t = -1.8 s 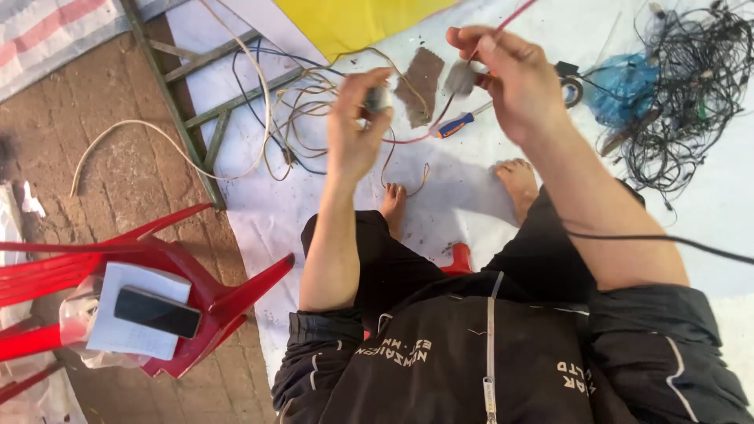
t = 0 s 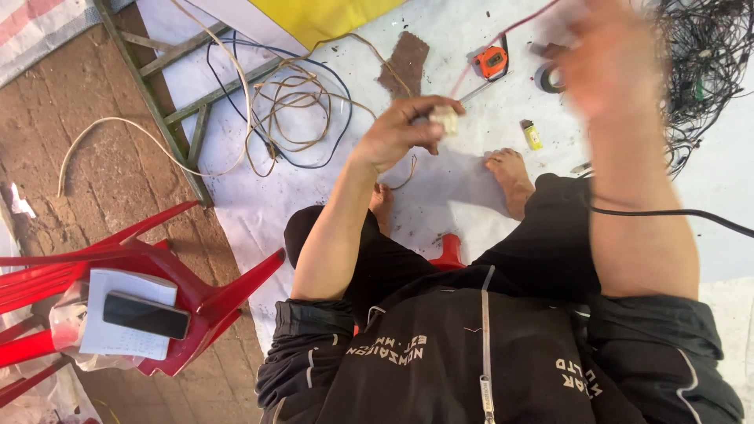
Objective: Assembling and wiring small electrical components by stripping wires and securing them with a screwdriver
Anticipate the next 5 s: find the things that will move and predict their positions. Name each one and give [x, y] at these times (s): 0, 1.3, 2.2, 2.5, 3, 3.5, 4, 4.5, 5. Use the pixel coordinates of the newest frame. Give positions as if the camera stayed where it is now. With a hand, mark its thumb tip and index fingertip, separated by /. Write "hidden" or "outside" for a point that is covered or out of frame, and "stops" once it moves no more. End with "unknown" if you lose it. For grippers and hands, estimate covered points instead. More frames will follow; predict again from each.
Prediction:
bulb-style adapter base with metal end: [443, 120] [435, 108] [439, 104] [436, 97] [435, 101] [432, 101] [438, 107] [440, 111] [434, 110]
white ribbed socket cap with red wire: hidden [459, 77] [454, 85] [454, 83] [456, 82] [457, 85] [459, 88] [462, 91] [454, 92]
left hand: [443, 136]/[459, 115] [446, 129]/[438, 87] [429, 112]/[434, 102] [431, 115]/[429, 95] [453, 122]/[427, 88] [447, 121]/[426, 81] [456, 128]/[435, 89] [457, 127]/[435, 89] [451, 125]/[429, 91]
right hand: [543, 19]/[534, 9] [474, 87]/[462, 55] [471, 100]/[452, 63] [462, 104]/[458, 63] [470, 101]/[458, 47] [463, 114]/[457, 70] [466, 117]/[460, 68] [469, 112]/[463, 76] [472, 113]/[458, 72]

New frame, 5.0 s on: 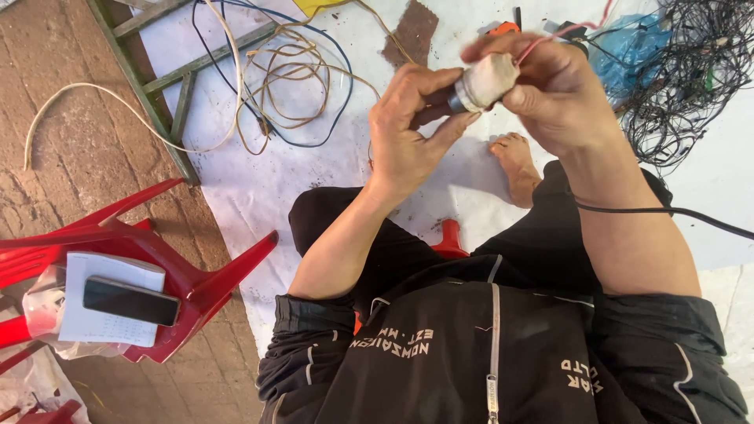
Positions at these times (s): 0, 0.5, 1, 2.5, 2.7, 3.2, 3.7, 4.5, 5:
bulb-style adapter base with metal end: [463, 97] [463, 94] [460, 93] [458, 106] [457, 103] [445, 65] [461, 89] [468, 133] [465, 137]
white ribbed socket cap with red wire: [490, 79] [492, 77] [488, 75] [482, 96] [482, 92] [469, 60] [484, 89] [492, 134] [491, 138]
left hand: [479, 115]/[462, 76] [477, 119]/[460, 56] [475, 117]/[461, 65] [460, 123]/[455, 92] [457, 108]/[454, 84] [437, 64]/[436, 40] [473, 120]/[465, 62] [475, 164]/[478, 93] [483, 178]/[477, 100]
right hand: [507, 105]/[497, 57] [505, 105]/[487, 50] [499, 106]/[487, 44] [470, 130]/[474, 82] [465, 128]/[473, 76] [514, 69]/[525, 35] [473, 121]/[483, 72] [461, 153]/[489, 112] [461, 157]/[488, 117]

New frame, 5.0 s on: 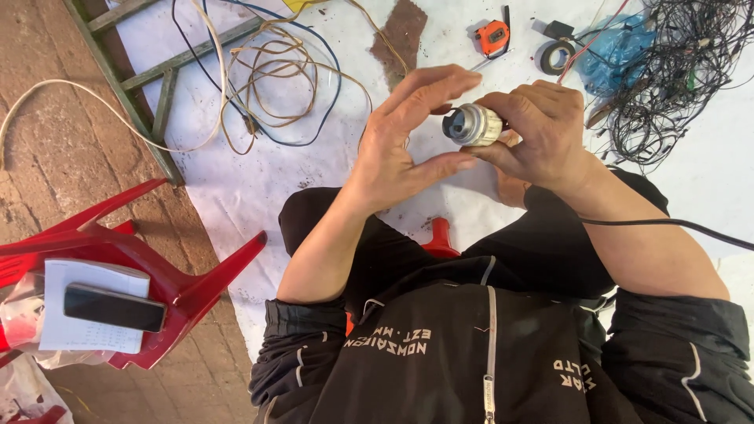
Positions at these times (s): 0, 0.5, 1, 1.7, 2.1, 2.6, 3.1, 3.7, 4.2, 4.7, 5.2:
bulb-style adapter base with metal end: [459, 125] [469, 129] [489, 144] [479, 152] [471, 157] [482, 112] [471, 116] [462, 120] [399, 66] [426, 73] [466, 126]
white ribbed socket cap with red wire: [485, 126] [492, 129] [498, 137] hidden hidden [493, 122] [488, 123] [481, 126] [419, 84] [437, 90] [474, 116]
left hand: [479, 165]/[472, 84] [492, 163]/[477, 85] [515, 156]/[505, 111] [500, 198]/[520, 120] [500, 191]/[507, 140] [495, 149]/[497, 99] [484, 150]/[489, 102] [481, 154]/[485, 107] [395, 86]/[397, 69] [413, 72]/[430, 58] [483, 129]/[483, 98]
right hand: [455, 145]/[482, 104] [463, 151]/[482, 109] [462, 143]/[484, 117] [454, 184]/[455, 154] [447, 187]/[446, 143] [454, 144]/[473, 114] [452, 136]/[484, 106] [455, 140]/[475, 103] [469, 120]/[463, 108] [473, 119]/[474, 118] [485, 103]/[478, 90]

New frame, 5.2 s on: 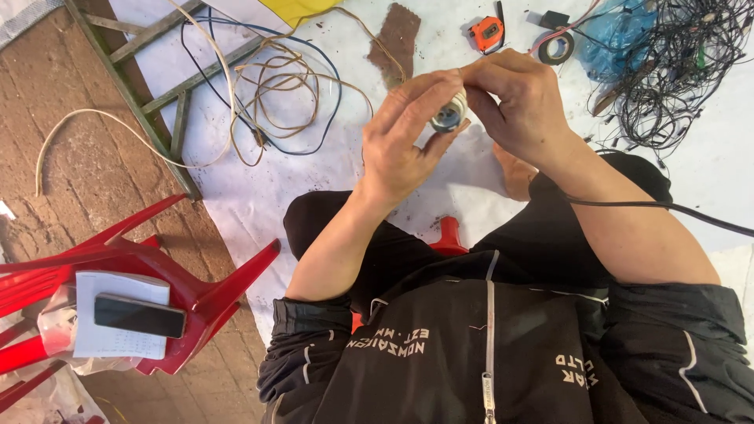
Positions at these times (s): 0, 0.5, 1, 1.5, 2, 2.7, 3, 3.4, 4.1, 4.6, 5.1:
bulb-style adapter base with metal end: [445, 115] [452, 119] [437, 102] [463, 113] [459, 117] [447, 105] [436, 88] [382, 81] [532, 43] [480, 73] [459, 73]
white ribbed socket cap with red wire: [455, 105] [461, 108] [427, 104] [448, 111] [447, 103] [445, 90] [445, 100] [396, 93] [547, 39] [490, 71] [467, 75]
left hand: [465, 117]/[455, 86] [467, 121]/[454, 96] [456, 115]/[437, 88] [463, 132]/[436, 86] [467, 144]/[440, 81] [455, 119]/[432, 72] [456, 119]/[441, 72] [394, 125]/[358, 65] [250, 227]/[229, 212] [296, 177]/[286, 165] [366, 116]/[373, 96]
right hand: [468, 91]/[457, 79] [464, 101]/[446, 85] [468, 104]/[465, 83] [449, 137]/[466, 95] [448, 135]/[463, 103] [449, 131]/[464, 74] [457, 121]/[459, 71] [411, 113]/[394, 59] [534, 61]/[539, 26] [486, 87]/[486, 63] [473, 86]/[470, 69]

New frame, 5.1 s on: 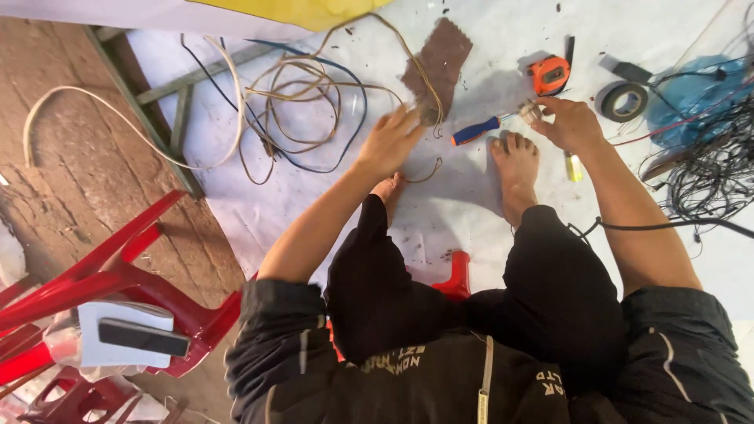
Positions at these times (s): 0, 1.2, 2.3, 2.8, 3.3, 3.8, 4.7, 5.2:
bulb-style adapter base with metal end: [527, 110] [522, 93] stops
white ribbed socket cap with red wire: [535, 115] [527, 100] stops
coiled beige wire: [300, 100] [298, 80] [315, 71] [318, 68] [300, 78] [289, 82] [275, 246] [274, 241]
left hand: [410, 144]/[424, 127] [479, 134]/[477, 145] [447, 131]/[449, 127] [444, 139]/[447, 132] [370, 115]/[378, 96] [333, 65]/[304, 45] [293, 295]/[270, 307] [285, 145]/[253, 130]
right hand: [537, 128]/[539, 105] [513, 127]/[515, 128] [589, 85]/[596, 89] [544, 118]/[547, 92] [475, 145]/[479, 140] [487, 149]/[484, 137] [458, 163]/[451, 158] [473, 160]/[466, 129]

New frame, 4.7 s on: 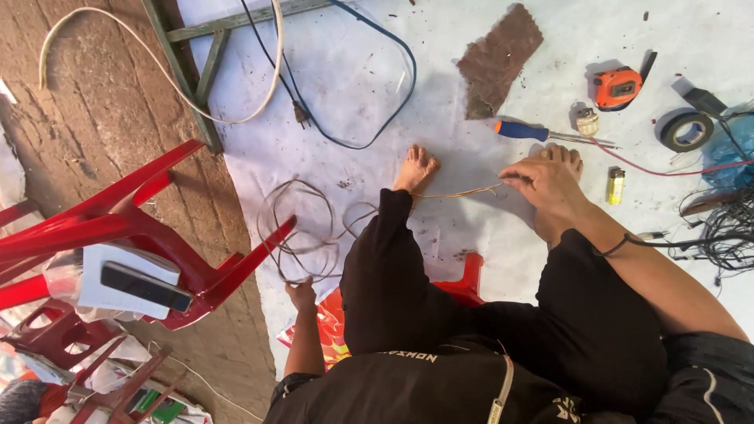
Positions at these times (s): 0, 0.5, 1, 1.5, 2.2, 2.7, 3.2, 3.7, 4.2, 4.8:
coiled beige wire: [302, 230] [302, 225] [307, 208] [317, 200] [305, 235] [347, 204] stops
blue-black power cord with plug: [395, 118] [395, 118] [446, 131] [527, 189] [518, 161] [575, 184] [630, 119] [617, 126] [626, 126] [605, 122]
left hand: [309, 273]/[285, 280] [326, 130]/[296, 111] [405, 115]/[409, 116] [461, 193]/[471, 182] [350, 224]/[347, 213] [493, 201]/[509, 168] [526, 156]/[532, 147] [528, 156]/[530, 159] [530, 155]/[535, 159] [512, 156]/[511, 157]
right hand: [506, 179]/[500, 172] [520, 175]/[519, 141] [530, 179]/[520, 163] [627, 129]/[612, 127] [657, 124]/[661, 118] [544, 156]/[546, 146] [575, 156]/[593, 136] [523, 167]/[533, 159] [529, 171]/[535, 167] [512, 160]/[517, 164]

